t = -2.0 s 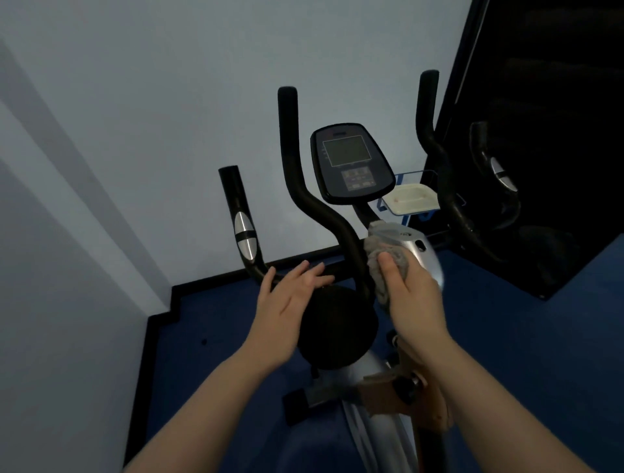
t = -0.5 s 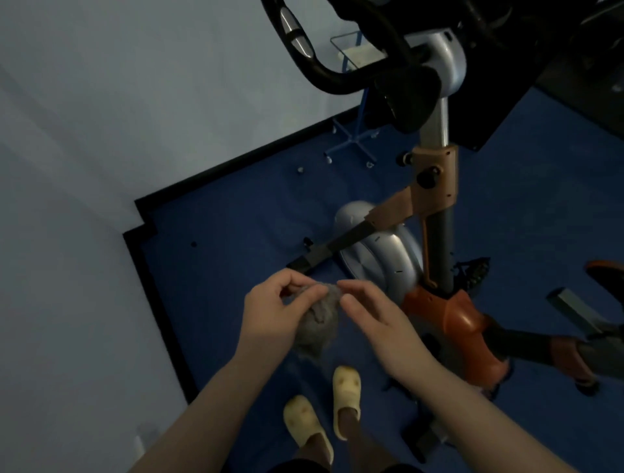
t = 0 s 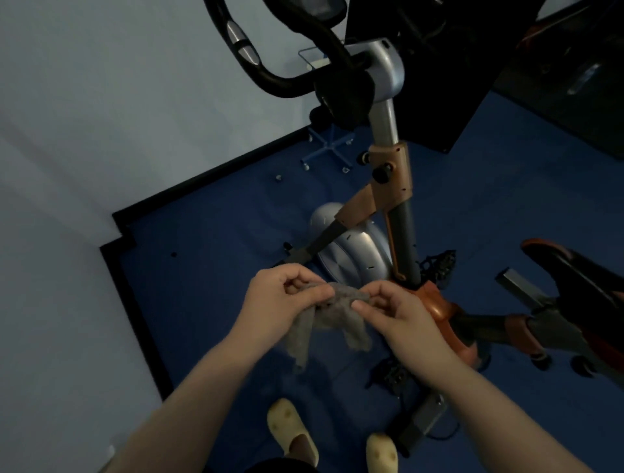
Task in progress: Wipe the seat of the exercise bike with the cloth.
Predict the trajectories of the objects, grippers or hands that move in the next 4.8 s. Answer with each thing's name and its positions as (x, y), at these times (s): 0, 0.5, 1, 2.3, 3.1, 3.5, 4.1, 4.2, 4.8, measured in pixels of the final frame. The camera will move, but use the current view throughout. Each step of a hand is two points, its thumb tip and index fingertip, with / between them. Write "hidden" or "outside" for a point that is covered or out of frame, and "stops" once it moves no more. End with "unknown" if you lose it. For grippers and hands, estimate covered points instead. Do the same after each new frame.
gray cloth: (330, 314) (443, 359) (487, 441) outside outside outside outside outside outside
left hand: (334, 291)/(328, 288) (434, 338)/(426, 342) (491, 420)/(494, 412) outside outside outside outside outside (604, 180)/(596, 182)
right hand: (353, 307)/(352, 306) (469, 360)/(444, 338) (481, 371)/(467, 403) outside outside outside outside outside (622, 143)/outside

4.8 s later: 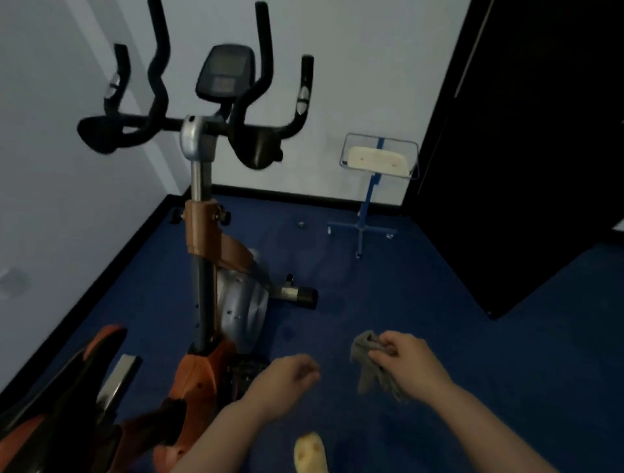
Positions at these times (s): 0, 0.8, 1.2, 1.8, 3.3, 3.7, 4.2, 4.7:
gray cloth: (371, 363) (330, 178) (270, 114) (259, 134) (260, 140) (261, 141) (252, 141) (257, 140)
left hand: (316, 371)/(319, 370) (295, 215)/(301, 212) (235, 156)/(241, 146) (239, 138)/(236, 120) (238, 138)/(234, 119) (237, 137)/(234, 119) (238, 138)/(230, 122) (238, 139)/(239, 133)
right hand: (369, 349)/(375, 357) (325, 166)/(329, 170) (261, 108)/(273, 113) (261, 139)/(263, 128) (259, 138)/(265, 115) (261, 129)/(263, 113) (242, 119)/(240, 123) (248, 129)/(234, 122)

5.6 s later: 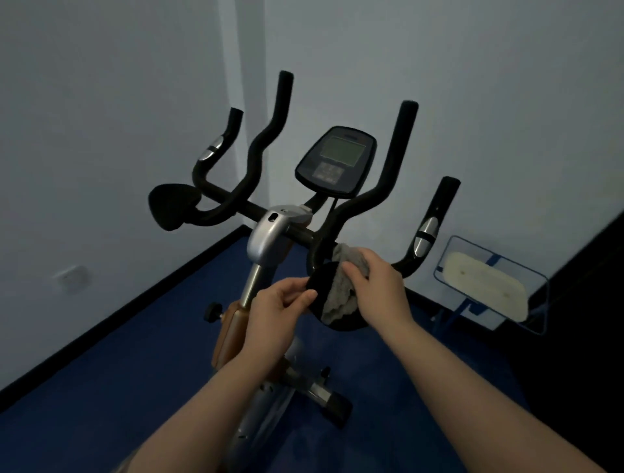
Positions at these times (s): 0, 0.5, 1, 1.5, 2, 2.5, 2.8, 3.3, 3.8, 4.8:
gray cloth: (342, 285) (352, 294) (355, 294) (356, 288) (351, 293) (347, 290) (341, 291) (333, 288) (326, 285) (337, 298)
left hand: (312, 294)/(315, 281) (312, 296)/(316, 284) (313, 292)/(317, 279) (314, 294)/(317, 281) (312, 295)/(318, 283) (313, 293)/(317, 286) (305, 293)/(317, 282) (300, 292)/(314, 289) (298, 283)/(316, 283) (298, 277)/(320, 270)
right hand: (347, 260)/(344, 253) (362, 285)/(378, 277) (372, 278)/(381, 289) (368, 267)/(378, 262) (360, 277)/(366, 272) (336, 306)/(347, 287) (343, 299)/(350, 277) (314, 307)/(336, 282) (334, 269)/(340, 258) (344, 278)/(349, 263)

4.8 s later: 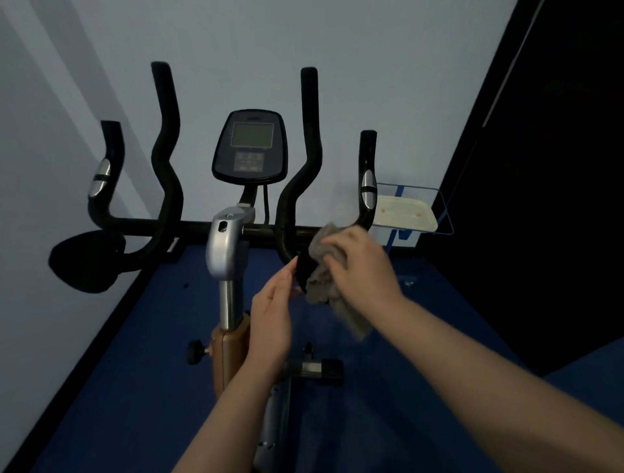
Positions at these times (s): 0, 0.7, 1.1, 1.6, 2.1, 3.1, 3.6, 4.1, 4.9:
gray cloth: (327, 271) (319, 279) (324, 270) (314, 254) (318, 284) (360, 238) (354, 242) (361, 239) (375, 233)
left hand: (284, 270)/(300, 254) (288, 269)/(302, 255) (296, 269)/(301, 255) (296, 272)/(301, 263) (292, 269)/(299, 255) (310, 268)/(308, 242) (307, 268)/(308, 241) (308, 268)/(307, 257) (362, 199)/(343, 202)
right hand: (326, 251)/(323, 236) (327, 294)/(319, 281) (343, 287)/(325, 271) (318, 242)/(304, 228) (322, 277)/(307, 264) (357, 233)/(355, 232) (357, 240)/(347, 244) (320, 227)/(311, 231) (368, 206)/(350, 182)

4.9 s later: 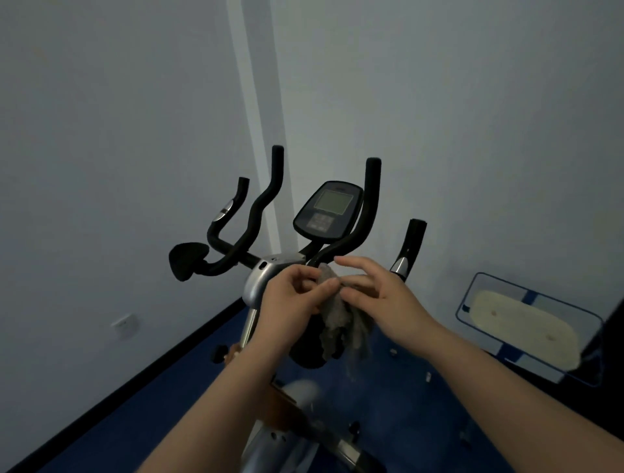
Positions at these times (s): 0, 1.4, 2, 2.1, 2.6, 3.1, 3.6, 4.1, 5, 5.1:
gray cloth: (341, 317) (327, 347) (319, 341) (317, 341) (312, 353) (368, 314) (354, 321) (335, 307) (356, 313) (355, 312)
left hand: (336, 281)/(326, 278) (319, 328)/(314, 314) (291, 310)/(295, 302) (291, 313)/(296, 304) (289, 309)/(293, 299) (322, 314)/(321, 303) (320, 319)/(320, 300) (323, 321)/(321, 301) (328, 312)/(336, 305) (328, 314)/(337, 304)
right hand: (341, 289)/(332, 263) (324, 299)/(325, 292) (333, 306)/(337, 307) (333, 311)/(337, 312) (323, 324)/(332, 325) (368, 304)/(373, 307) (332, 294)/(334, 289) (310, 289)/(317, 287) (356, 306)/(350, 305) (355, 300)/(360, 302)

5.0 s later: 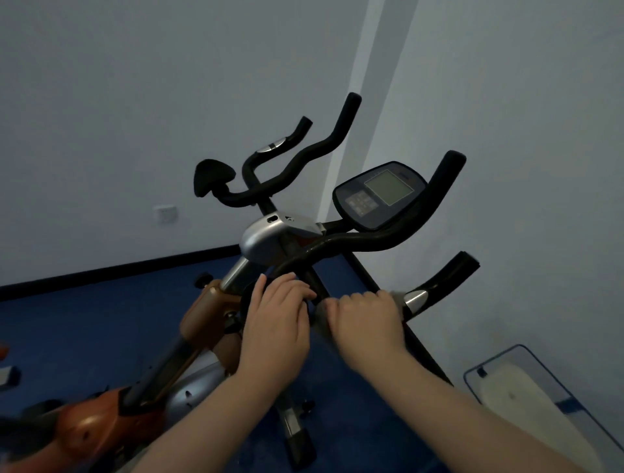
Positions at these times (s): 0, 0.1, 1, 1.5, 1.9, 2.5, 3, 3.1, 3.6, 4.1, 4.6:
gray cloth: (336, 318) (334, 318) (336, 335) (323, 303) (327, 312) (331, 310) (330, 313) (339, 329) (381, 313) (404, 310) (423, 302)
left hand: (300, 304)/(316, 299) (300, 305)/(317, 299) (301, 302)/(301, 284) (286, 281)/(291, 277) (284, 282)/(288, 279) (284, 282)/(289, 280) (284, 282)/(290, 279) (285, 283)/(289, 280) (325, 295)/(334, 293) (366, 290)/(362, 321) (365, 295)/(361, 324)
right hand: (339, 311)/(336, 306) (339, 306)/(348, 309) (332, 313)/(338, 303) (318, 287)/(319, 268) (305, 270)/(321, 281) (304, 278)/(324, 285) (296, 282)/(315, 281) (311, 305)/(330, 294) (388, 294)/(399, 297) (411, 282)/(419, 278) (430, 270)/(436, 269)

